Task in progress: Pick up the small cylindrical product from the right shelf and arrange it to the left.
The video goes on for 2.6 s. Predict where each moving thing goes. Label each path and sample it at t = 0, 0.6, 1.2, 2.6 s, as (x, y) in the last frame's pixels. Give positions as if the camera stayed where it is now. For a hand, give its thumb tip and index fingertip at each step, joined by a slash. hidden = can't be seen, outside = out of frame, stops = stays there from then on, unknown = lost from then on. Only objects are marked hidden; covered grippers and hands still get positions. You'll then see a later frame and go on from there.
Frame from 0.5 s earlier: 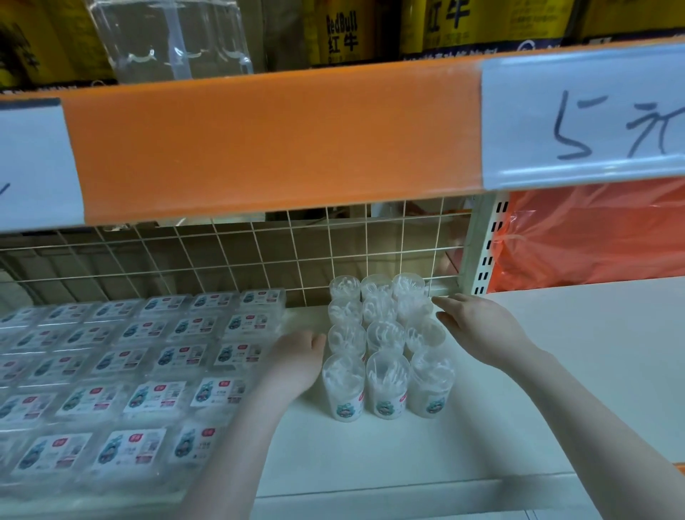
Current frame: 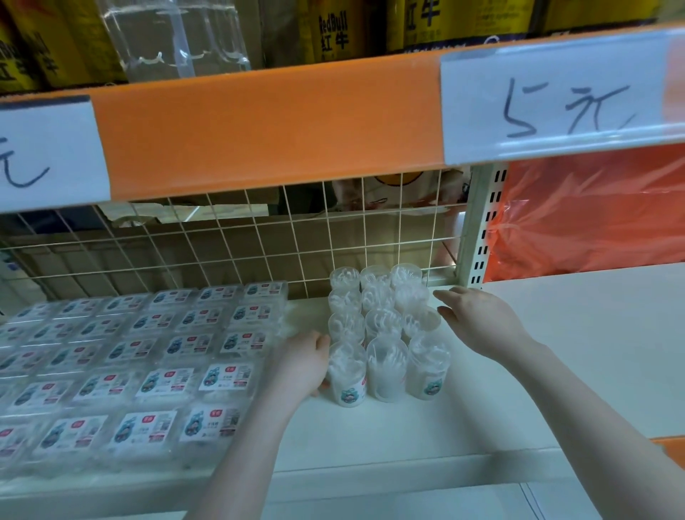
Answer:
left hand: (321, 331)/(324, 353) (325, 342)/(322, 355) (343, 351)/(334, 325) (345, 368)/(343, 334)
right hand: (439, 300)/(438, 294) (432, 299)/(432, 294) (423, 301)/(423, 296) (427, 379)/(432, 346)

